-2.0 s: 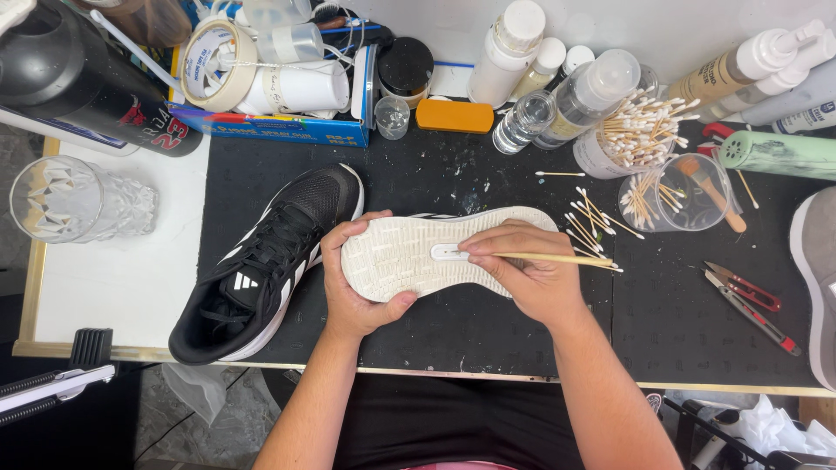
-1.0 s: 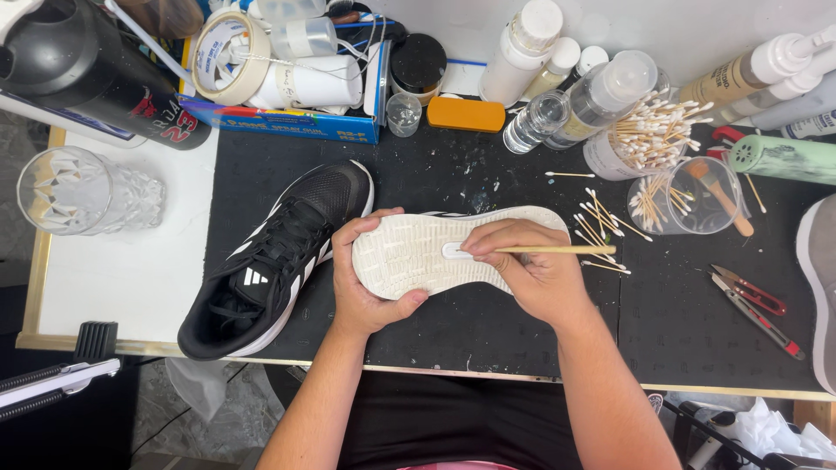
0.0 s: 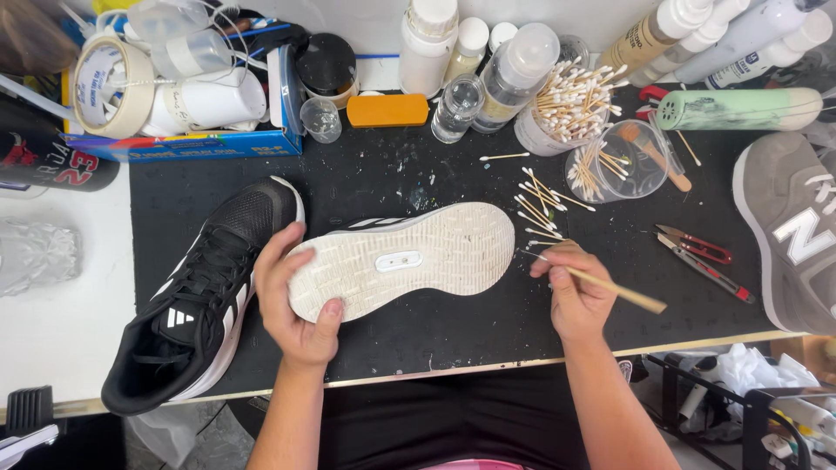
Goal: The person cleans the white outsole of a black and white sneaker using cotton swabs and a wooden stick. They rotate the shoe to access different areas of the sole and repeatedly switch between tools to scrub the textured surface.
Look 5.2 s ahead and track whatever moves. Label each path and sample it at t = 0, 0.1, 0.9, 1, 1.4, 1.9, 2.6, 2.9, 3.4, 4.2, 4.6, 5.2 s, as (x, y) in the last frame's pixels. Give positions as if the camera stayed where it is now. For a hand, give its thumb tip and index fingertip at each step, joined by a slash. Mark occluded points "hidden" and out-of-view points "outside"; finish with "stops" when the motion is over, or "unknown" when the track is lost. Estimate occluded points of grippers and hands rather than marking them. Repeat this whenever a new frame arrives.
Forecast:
wooden stick with metal tip: (597, 281) (578, 293) (539, 279) (537, 282) (541, 281) (541, 272) (540, 286) (540, 286) (557, 274) (543, 249) (543, 248) (528, 271)
left hand: (343, 298)/(315, 254) (359, 298)/(344, 265) (446, 301)/(425, 191) (444, 301)/(425, 192) (442, 298)/(423, 189) (443, 297)/(422, 186) (444, 299)/(422, 187) stops
right hand: (554, 272)/(550, 259) (544, 275)/(543, 259) (483, 275)/(483, 268) (481, 277)/(482, 268) (488, 279)/(486, 271) (482, 274)/(482, 268) (472, 278)/(486, 274) (473, 277)/(488, 274) (491, 265)/(502, 261) (483, 239)/(493, 234) (480, 233)/(493, 230) (478, 232)/(493, 233)

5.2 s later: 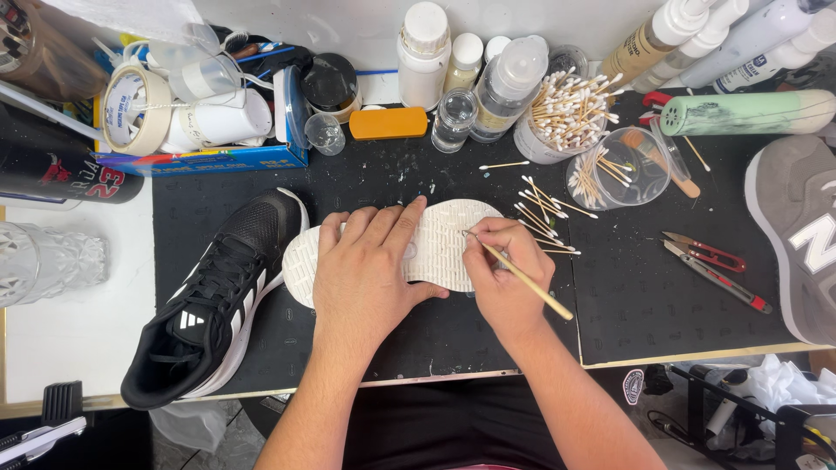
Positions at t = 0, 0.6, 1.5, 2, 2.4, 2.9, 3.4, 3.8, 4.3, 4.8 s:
black sneaker with white stripes and white sole: (400, 251) (397, 251) (402, 251) (403, 251) (398, 271) (383, 289) (389, 292) (374, 277) (399, 260) (395, 245)
wooden stick with metal tip: (520, 275) (532, 262) (538, 257) (541, 256) (598, 267) (591, 270) (586, 268) (600, 290) (558, 292) (541, 286)
left hand: (442, 301)/(415, 196) (441, 303)/(416, 198) (443, 304)/(418, 197) (444, 305)/(419, 198) (429, 315)/(405, 222) (404, 337)/(348, 245) (413, 350)/(359, 246) (408, 318)/(381, 221) (382, 316)/(313, 225) (357, 287)/(306, 223)
right hand: (471, 238)/(485, 239) (472, 238)/(486, 237) (475, 243)/(491, 242) (479, 239)/(492, 240) (542, 243)/(559, 239) (538, 250)/(553, 244) (532, 247)/(546, 242) (538, 267)/(552, 262) (521, 251)/(509, 231) (516, 250)/(501, 219)

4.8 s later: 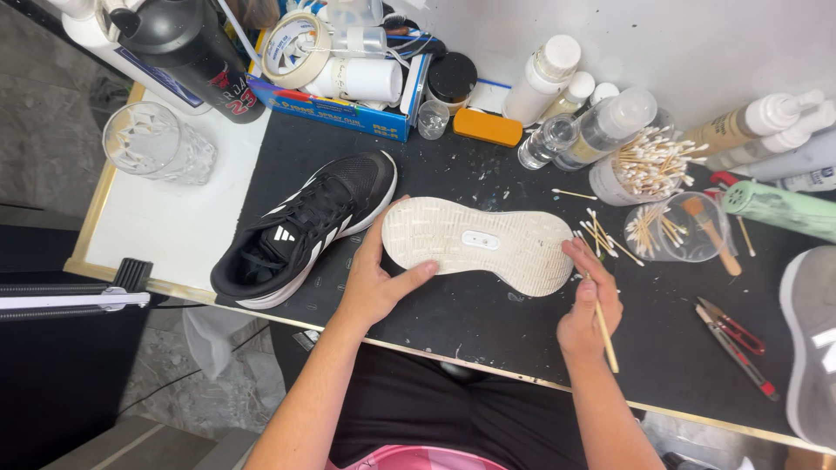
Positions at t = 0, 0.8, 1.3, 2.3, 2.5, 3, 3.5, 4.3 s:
black sneaker with white stripes and white sole: (478, 243) (492, 250) (489, 258) (496, 274) (495, 277) (497, 284) (469, 273) (478, 265)
wooden stick with metal tip: (601, 320) (605, 319) (617, 326) (629, 327) (627, 330) (621, 338) (564, 299) (694, 333)
left hand: (436, 269)/(406, 201) (449, 284)/(445, 206) (417, 280)/(435, 192) (404, 232)/(440, 222) (402, 258)/(439, 227) (416, 267)/(438, 236) (489, 318)/(498, 232) (493, 305)/(524, 213)
right hand: (589, 280)/(577, 251) (599, 279)/(592, 251) (605, 283)/(587, 265) (615, 284)/(589, 270) (612, 285)/(587, 272) (607, 292)/(593, 276) (554, 254)/(540, 240) (691, 341)/(700, 327)

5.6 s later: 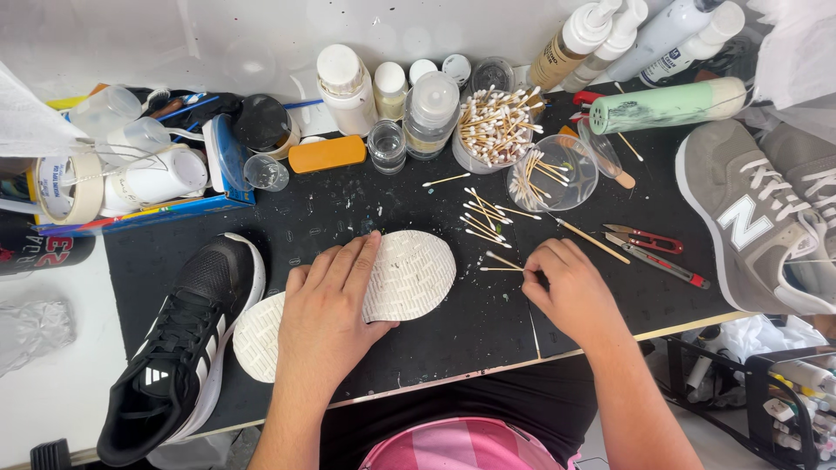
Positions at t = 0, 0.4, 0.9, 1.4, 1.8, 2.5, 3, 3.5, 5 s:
pair of cotton swabs: (504, 265) (494, 281) (536, 163) (515, 133) hidden hidden hidden hidden hidden
single cotton swab: hidden hidden hidden hidden hidden (476, 240) (434, 182) (404, 146) (432, 282)
left hand: (392, 331)/(372, 233) (394, 331)/(376, 230) (393, 333)/(375, 229) (394, 335)/(374, 229) (393, 333)/(373, 228) (391, 331)/(362, 221) (390, 333)/(365, 226) (392, 335)/(365, 226) (404, 326)/(355, 223)
right hand: (526, 280)/(533, 271) (508, 289)/(511, 282) (550, 172)/(553, 162) (523, 160)/(512, 150) (523, 186)/(517, 165) (490, 244)/(489, 238) (443, 185)/(437, 171) (405, 152)/(403, 138) (436, 298)/(429, 279)

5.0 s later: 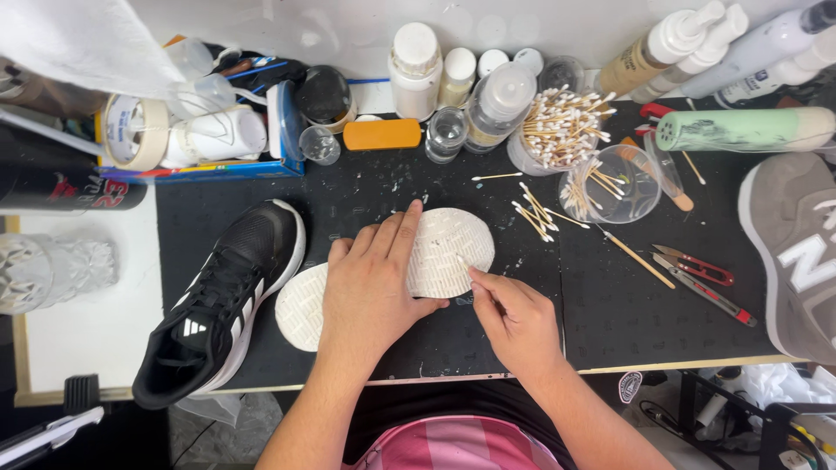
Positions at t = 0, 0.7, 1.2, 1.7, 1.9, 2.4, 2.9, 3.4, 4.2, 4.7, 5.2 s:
single cotton swab: (474, 273) (475, 274) (474, 270) (472, 266) (472, 272) (471, 266) (474, 277) (472, 266) (485, 163) (460, 125) (468, 256)
right hand: (475, 289)/(472, 269) (472, 289)/(470, 274) (469, 274)/(473, 266) (467, 273)/(470, 266) (466, 274)/(471, 269) (466, 273)/(471, 267) (466, 275)/(472, 271) (466, 273)/(472, 265) (491, 180)/(491, 165) (467, 131)/(469, 127) (468, 264)/(464, 252)

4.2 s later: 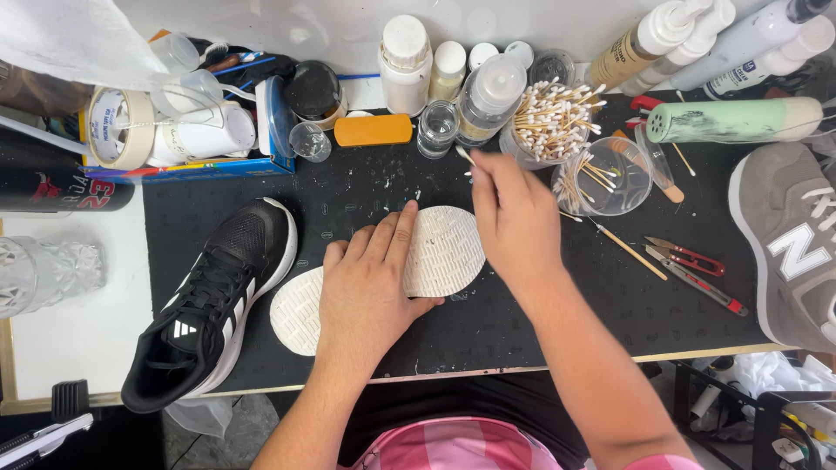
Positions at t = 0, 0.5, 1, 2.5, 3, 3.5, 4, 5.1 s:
single cotton swab: (472, 161) (446, 123) (458, 253) (462, 264) (461, 259) (503, 241) (525, 253) (472, 165)
left hand: (436, 311)/(407, 203) (434, 314)/(405, 205) (436, 309)/(395, 203) (435, 311)/(396, 204) (434, 312)/(396, 206) (428, 318)/(390, 207) (420, 321)/(367, 209) (436, 313)/(401, 210)
right hand: (478, 177)/(478, 162) (453, 129)/(455, 125) (458, 262)/(454, 249) (458, 274)/(462, 266) (460, 273)/(463, 268) (501, 248)/(499, 243) (522, 253)/(521, 247) (468, 162)/(470, 159)

